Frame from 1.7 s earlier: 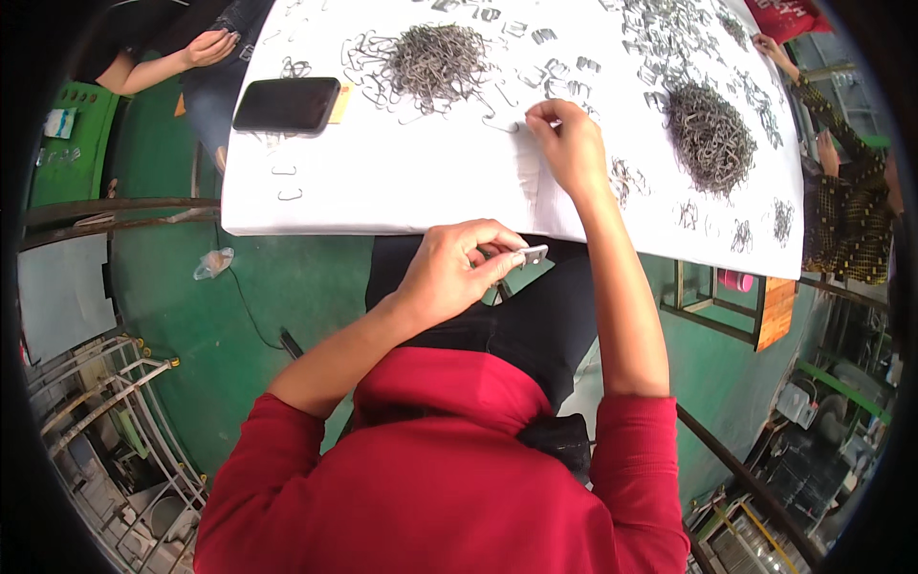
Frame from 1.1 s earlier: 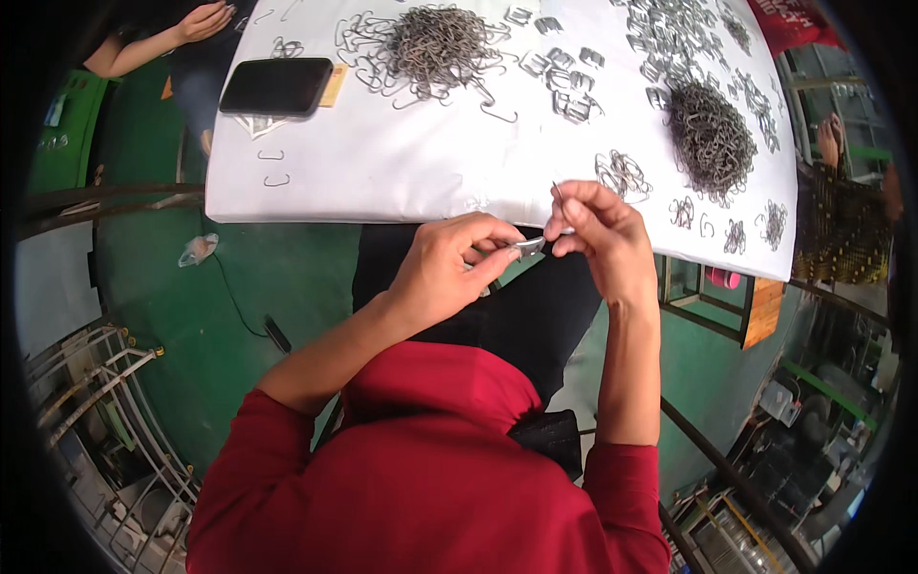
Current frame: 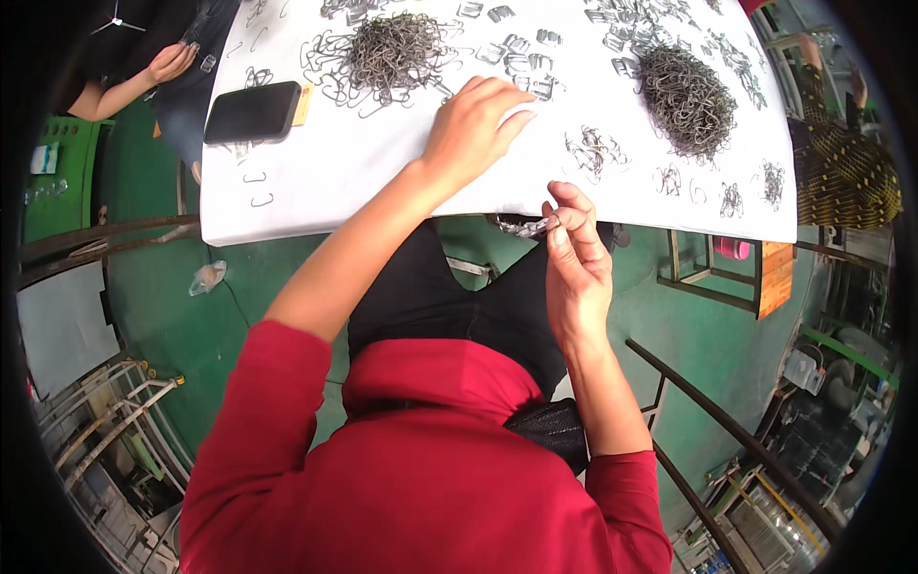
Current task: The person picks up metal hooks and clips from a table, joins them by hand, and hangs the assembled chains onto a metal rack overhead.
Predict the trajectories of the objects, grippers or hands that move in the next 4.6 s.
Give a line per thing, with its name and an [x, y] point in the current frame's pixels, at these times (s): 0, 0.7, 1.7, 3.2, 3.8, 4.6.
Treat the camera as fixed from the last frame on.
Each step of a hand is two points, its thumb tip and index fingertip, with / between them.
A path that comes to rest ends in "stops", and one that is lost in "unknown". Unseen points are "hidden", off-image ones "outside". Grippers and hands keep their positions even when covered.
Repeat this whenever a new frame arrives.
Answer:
chain of metal clips and hooks: [525, 227] [527, 222] [488, 242] [503, 240] [501, 242] [486, 236]
left hand: [526, 116]/[532, 101] [515, 206]/[519, 189] [476, 244]/[479, 232] [512, 99]/[523, 85] [498, 202]/[522, 185] [487, 245]/[498, 226]
right hand: [548, 232]/[545, 227] [534, 232]/[530, 229] [385, 111]/[385, 106] [533, 258]/[535, 251] [520, 248]/[526, 235] [478, 79]/[480, 73]

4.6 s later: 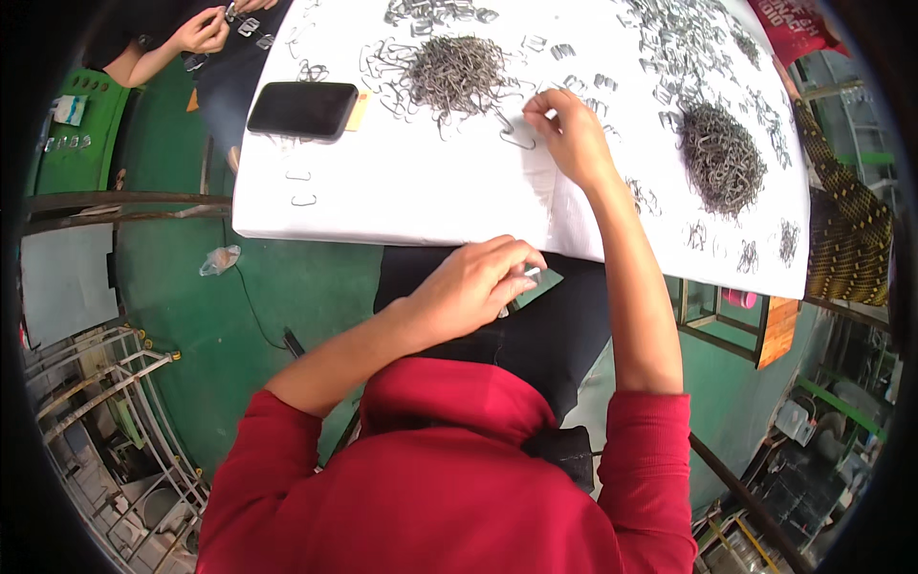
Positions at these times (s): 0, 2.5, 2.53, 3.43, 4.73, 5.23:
chain of metal clips and hooks: [528, 273] [561, 282] [560, 281] [534, 269] [527, 311] [533, 300]
left hand: [527, 282]/[540, 265] [552, 113]/[558, 113] [550, 125]/[557, 125] [520, 270]/[547, 258] [524, 312]/[552, 291] [531, 302]/[533, 288]
right hand: [532, 115]/[534, 109] [560, 296]/[572, 288] [559, 295]/[571, 287] [575, 217]/[577, 204] [541, 87]/[541, 83] [556, 156]/[561, 137]

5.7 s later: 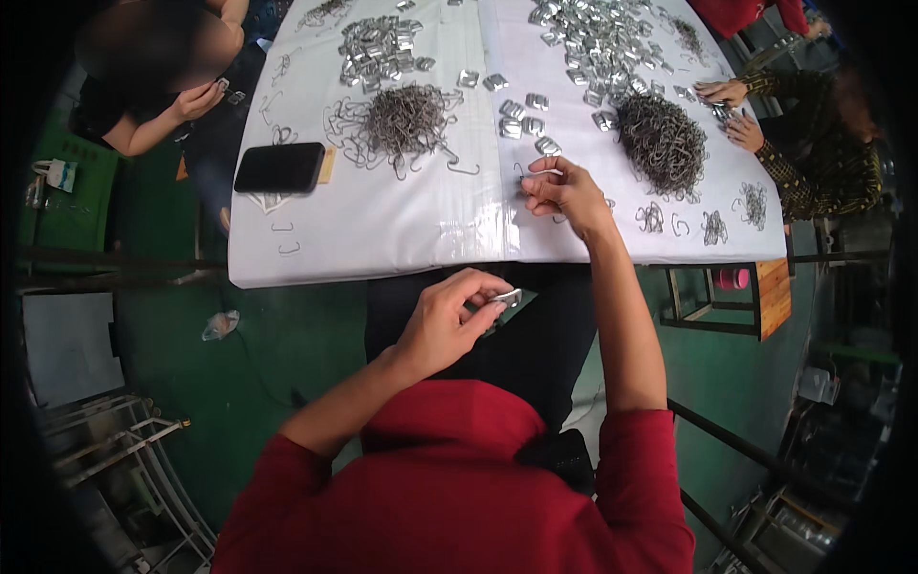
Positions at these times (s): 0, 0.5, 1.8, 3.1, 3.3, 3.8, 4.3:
chain of metal clips and hooks: [506, 300] [513, 293] [529, 288] [497, 275] [494, 278] [500, 273] [571, 280]
left hand: [498, 306]/[504, 289] [501, 298]/[510, 281] [539, 151]/[546, 137] [485, 280]/[490, 268] [483, 284]/[491, 271] [484, 281]/[496, 262] [542, 290]/[557, 276]
right hand: [529, 180]/[529, 174] [547, 207]/[546, 208] [534, 302]/[541, 294] [503, 216]/[507, 208] [473, 165]/[474, 159] [533, 258]/[533, 254] [567, 286]/[571, 285]

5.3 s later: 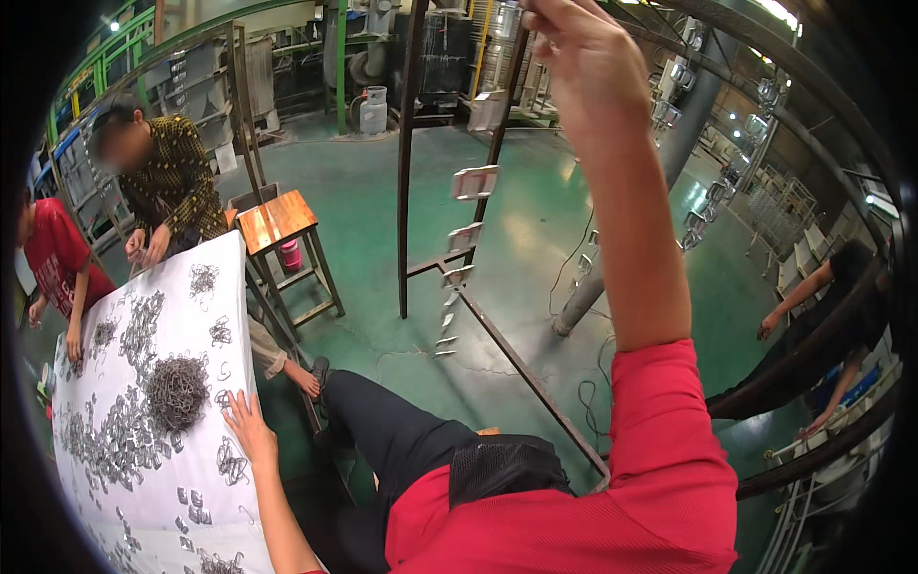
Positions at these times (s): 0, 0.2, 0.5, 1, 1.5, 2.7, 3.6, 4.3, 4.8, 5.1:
chain of metal clips and hooks: [470, 201] [572, 197] [681, 198] [713, 202] [710, 211] hidden hidden hidden hidden hidden
chain of metal clips and hooks: hidden hidden hidden hidden hidden hidden [221, 503] [199, 467] [207, 489] [207, 513]
wire hook: hidden hidden hidden hidden hidden [245, 517] [198, 498] [173, 468] [179, 488] [182, 515]
left hand: [258, 426]/[250, 396] [257, 429]/[251, 401] [257, 427]/[255, 406] [255, 427]/[254, 408] [257, 426]/[258, 408] [221, 525]/[212, 527] [222, 512]/[219, 507] [212, 528]/[204, 528] [208, 514]/[199, 513] [205, 526]/[200, 525]
right hand: outside [651, 19]/[636, 6] [741, 56]/[736, 52] [774, 78]/[775, 80] [776, 74]/[777, 73] [266, 502]/[263, 501] [210, 494]/[212, 490] [192, 456]/[195, 456] [196, 479]/[198, 481] [200, 505]/[200, 505]

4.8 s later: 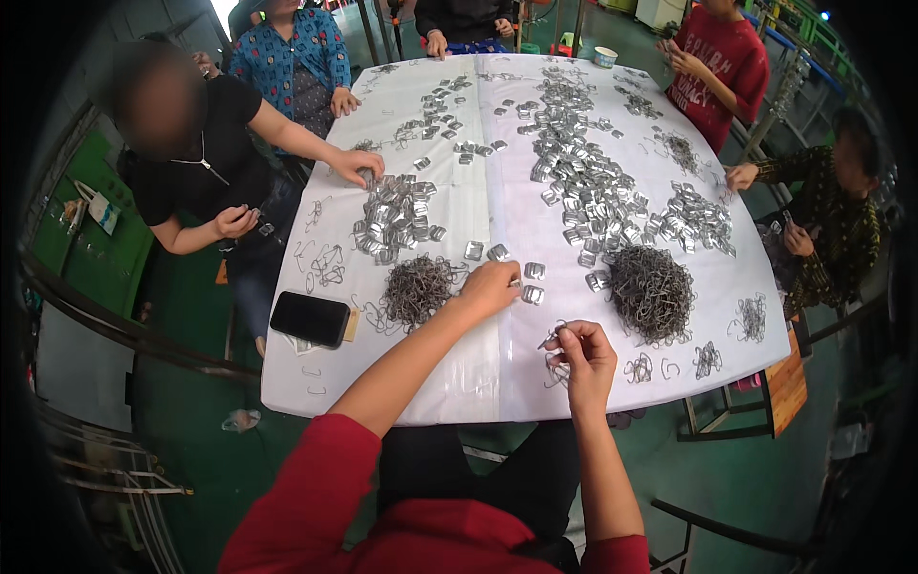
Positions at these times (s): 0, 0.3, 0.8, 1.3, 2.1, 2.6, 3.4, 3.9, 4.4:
chain of metal clips and hooks: [551, 342] [521, 332] [480, 311] [377, 354] [410, 392] [424, 389] [452, 390] [499, 346] [518, 328]
tangled pile of dark wire hooks: [419, 288] [419, 288] [419, 288] [407, 286] [419, 280] [450, 293] [404, 288] stops
wire hook: [559, 330] [528, 320] [483, 311] hidden hidden hidden hidden hidden hidden
square silver clip: [515, 284] [499, 305] [472, 296] [362, 349] [392, 388] [407, 384] [440, 385] [493, 342] [514, 322]
left hand: [516, 294]/[517, 280] [503, 300]/[504, 290] [470, 299]/[471, 294] [368, 364]/[367, 356] [401, 403]/[399, 394] [414, 401]/[413, 391] [438, 398]/[439, 390] [486, 352]/[487, 340] [472, 253]/[471, 245]
right hand: [564, 331]/[562, 331] [532, 327]/[532, 323] [486, 317]/[491, 316] [423, 306]/[421, 265] [457, 258]/[463, 245] [508, 271]/[512, 261] [489, 353]/[495, 349] [507, 349]/[509, 349] [534, 323]/[537, 320]

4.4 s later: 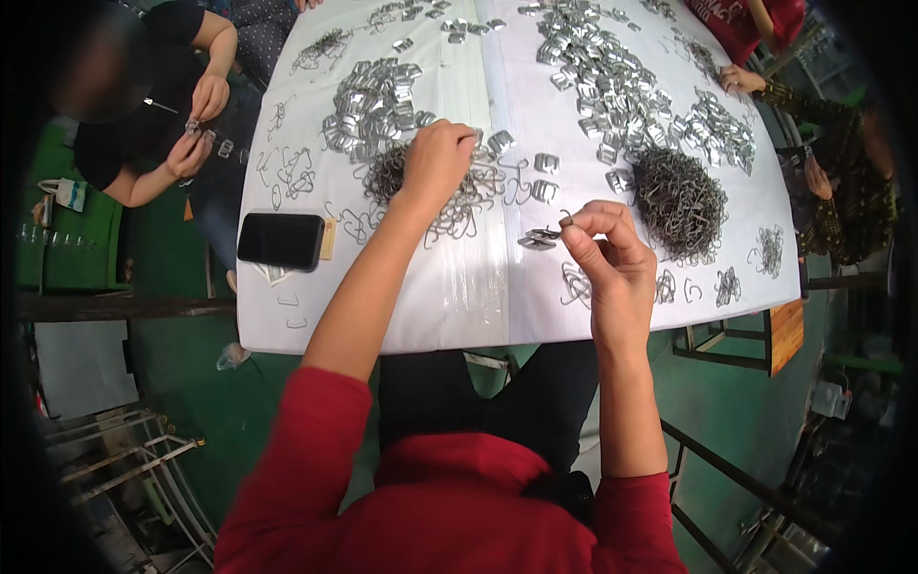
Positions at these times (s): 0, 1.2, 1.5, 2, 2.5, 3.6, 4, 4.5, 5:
chain of metal clips and hooks: [541, 238] [501, 215] [481, 200] [437, 181] [483, 189] [550, 192] [528, 170] [446, 142] [512, 165]
square silver clip: [475, 136] [498, 164] [485, 167] [434, 159] [491, 169] [562, 168] hidden hidden hidden
square silver clip: [501, 142] [501, 142] [501, 142] [501, 142] [501, 142] [553, 126] [539, 113] [452, 88] [514, 108]
left hand: [470, 141]/[469, 132] [481, 171]/[488, 149] [467, 179]/[472, 152] [414, 169]/[417, 143] [471, 182]/[474, 155] [549, 123]/[544, 114] [538, 104]/[534, 91] [451, 74]/[451, 63] [492, 105]/[504, 82]
right hand: [562, 233]/[564, 228] [514, 206]/[520, 193] [516, 187]/[526, 177] [521, 161]/[523, 161] [534, 164]/[527, 164] [586, 162]/[588, 160] [550, 145]/[553, 138] [516, 191]/[528, 189] [539, 107]/[540, 113]

